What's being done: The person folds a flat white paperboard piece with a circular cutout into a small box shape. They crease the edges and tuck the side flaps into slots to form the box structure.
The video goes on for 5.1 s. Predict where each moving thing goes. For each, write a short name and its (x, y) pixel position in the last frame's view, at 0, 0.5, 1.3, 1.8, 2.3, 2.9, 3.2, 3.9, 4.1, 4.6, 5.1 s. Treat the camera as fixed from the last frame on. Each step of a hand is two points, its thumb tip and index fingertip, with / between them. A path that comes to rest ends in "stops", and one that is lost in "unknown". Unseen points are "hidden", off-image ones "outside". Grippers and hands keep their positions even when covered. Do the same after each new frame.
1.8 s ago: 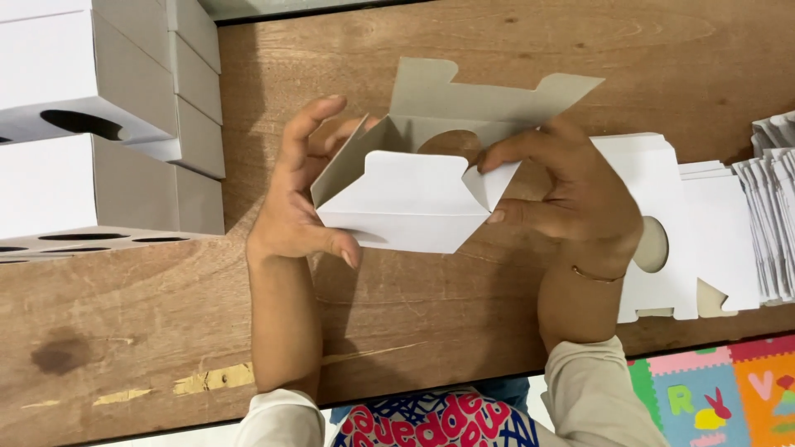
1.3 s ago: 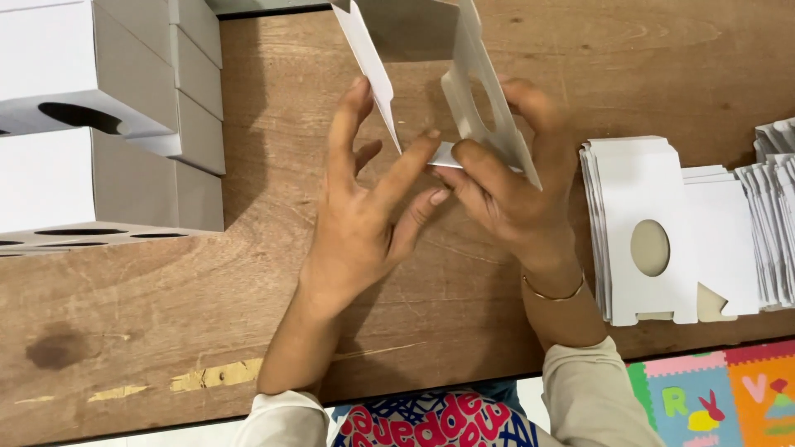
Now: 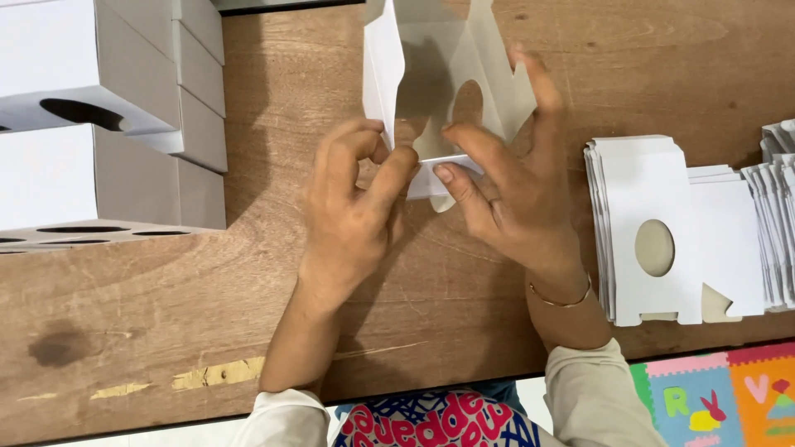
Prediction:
white paperboard box with oval cutout: (441, 99) (444, 98) (431, 98) (429, 103) (426, 103) (423, 104) (427, 106) (410, 101) (409, 95) (426, 104) (440, 106)
left hand: (402, 156)/(406, 149) (404, 151)/(418, 149) (411, 163)/(411, 158) (426, 155)/(420, 158) (417, 162)/(404, 156) (420, 165)/(408, 159) (401, 162)/(391, 145) (465, 168)/(430, 161) (420, 156)/(427, 168) (412, 159)/(411, 165) (404, 155)/(404, 164)
right hand: (441, 154)/(450, 133) (443, 161)/(446, 157) (434, 171)/(431, 162) (442, 166)/(441, 165) (459, 155)/(461, 165) (455, 152)/(455, 156) (456, 151)/(458, 148) (457, 149)/(452, 158) (445, 166)/(445, 167) (455, 158)/(457, 164) (481, 153)/(474, 162)

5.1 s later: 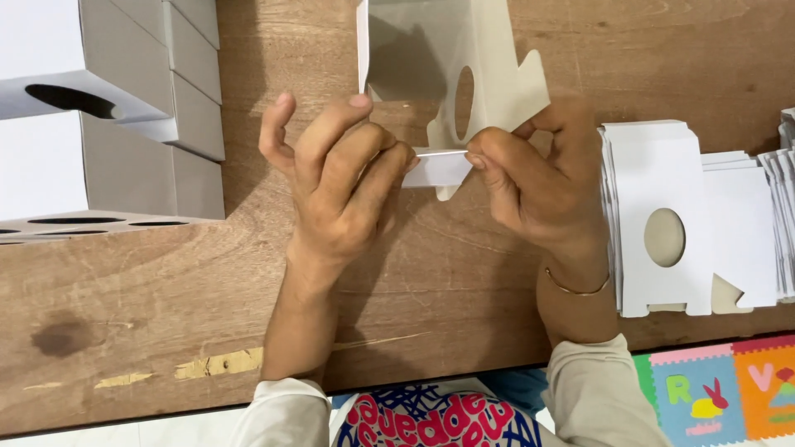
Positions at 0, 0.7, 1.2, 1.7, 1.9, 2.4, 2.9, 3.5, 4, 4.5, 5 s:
white paperboard box with oval cutout: (441, 89) (452, 89) (448, 99) (430, 103) (428, 102) (437, 105) (440, 114) (439, 120) (439, 124) (436, 128) (438, 131)
left hand: (403, 143)/(403, 152) (391, 148)/(385, 145) (433, 164)/(397, 108) (452, 195)/(369, 77) (446, 197)/(366, 75) (451, 196)/(371, 78) (445, 226)/(376, 85) (443, 233)/(380, 93) (433, 219)/(377, 95) (427, 215)/(393, 98) (442, 226)/(398, 105)
right hand: (485, 140)/(477, 149) (504, 137)/(500, 145) (484, 142)/(484, 141) (440, 162)/(449, 159) (425, 177)/(439, 164) (426, 194)/(453, 160) (426, 221)/(439, 139) (418, 223)/(428, 156) (420, 217)/(427, 152) (451, 197)/(427, 162) (464, 201)/(421, 176)

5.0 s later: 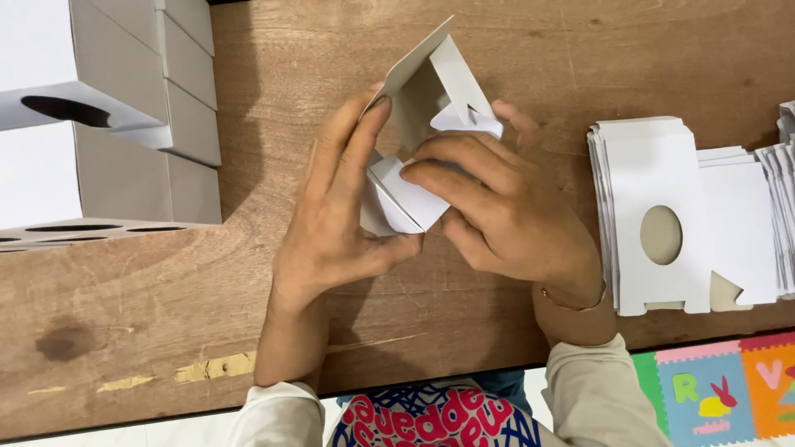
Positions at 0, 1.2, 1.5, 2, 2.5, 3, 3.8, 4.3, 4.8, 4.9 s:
white paperboard box with oval cutout: (425, 134) (440, 142) (435, 140) (448, 105) (455, 104) (454, 114) (456, 112) (475, 106) stops
left hand: (431, 227)/(383, 109) (414, 227)/(365, 117) (411, 228)/(356, 120) (418, 155)/(416, 145) (406, 135)/(405, 157) (409, 165)/(402, 160) (414, 175)/(417, 175) (420, 184)/(427, 167) (416, 187)/(426, 179) (418, 186)/(428, 178)
right hand: (453, 203)/(409, 178) (474, 214)/(510, 96) (449, 186)/(466, 137) (469, 142)/(477, 143) (474, 146)/(465, 144) (471, 158)/(484, 153) (442, 165)/(456, 175) (466, 150)/(453, 171) (451, 155)/(447, 172) (465, 158)/(455, 176)

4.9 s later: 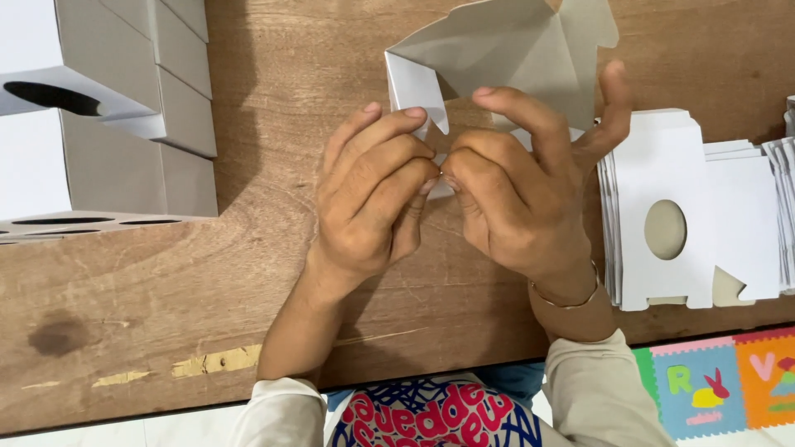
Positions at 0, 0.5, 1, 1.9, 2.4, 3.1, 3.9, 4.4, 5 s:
white paperboard box with oval cutout: (481, 94) (466, 90) (454, 93) (443, 97) (421, 85) (387, 93) (366, 84) (375, 87) (389, 92)
left hand: (424, 179)/(434, 170) (412, 172)/(423, 158) (409, 158)/(416, 156) (415, 162)/(425, 160) (421, 154)/(421, 151) (416, 140)/(419, 148) (398, 130)/(409, 143) (418, 133)/(424, 144) (404, 135)/(410, 152)
right hand: (473, 149)/(461, 169) (460, 145)/(447, 158) (461, 140)/(455, 152) (485, 147)/(451, 164) (459, 140)/(448, 150) (450, 142)/(434, 147) (441, 150)/(441, 143) (453, 138)/(443, 149) (463, 144)/(461, 153)

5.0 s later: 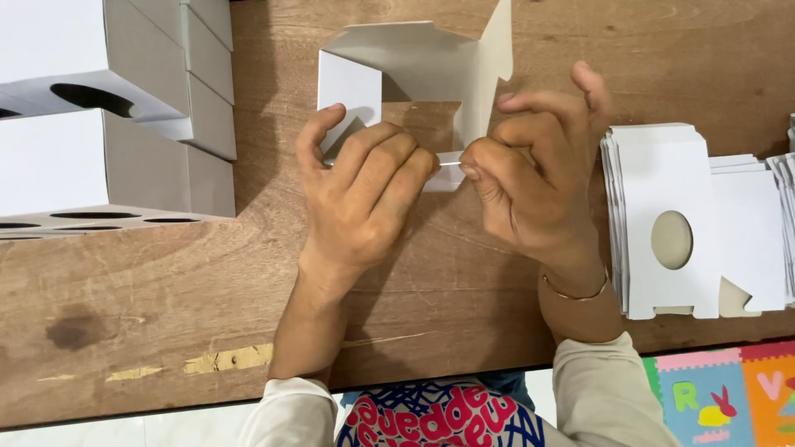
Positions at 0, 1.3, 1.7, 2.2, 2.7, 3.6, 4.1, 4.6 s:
white paperboard box with oval cutout: (410, 102) (451, 101) (444, 100) (469, 105) (437, 97) (434, 94) (440, 105) (441, 113)
left hand: (422, 142)/(427, 158) (370, 152)/(362, 146) (386, 150)/(381, 151) (424, 164)/(414, 152) (375, 150)/(363, 146) (474, 185)/(425, 98) (450, 208)/(407, 105) (450, 203)/(428, 107)
right hand: (479, 151)/(475, 160) (527, 140)/(527, 147) (507, 135)/(499, 142) (461, 155)/(459, 154) (508, 127)/(507, 135) (469, 157)/(478, 148) (536, 162)/(611, 64) (495, 183)/(509, 145)

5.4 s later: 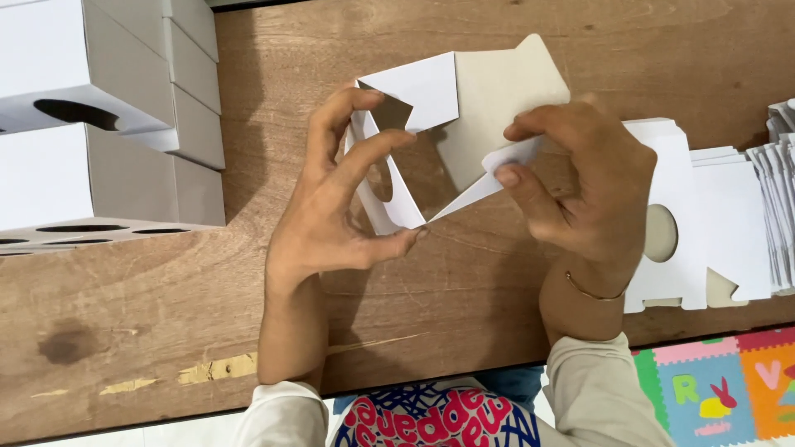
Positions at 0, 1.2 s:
white paperboard box with oval cutout: (441, 139) (429, 90)
left hand: (420, 230)/(411, 141) (438, 155)/(438, 159)
right hand: (501, 158)/(521, 128) (486, 148)/(489, 153)

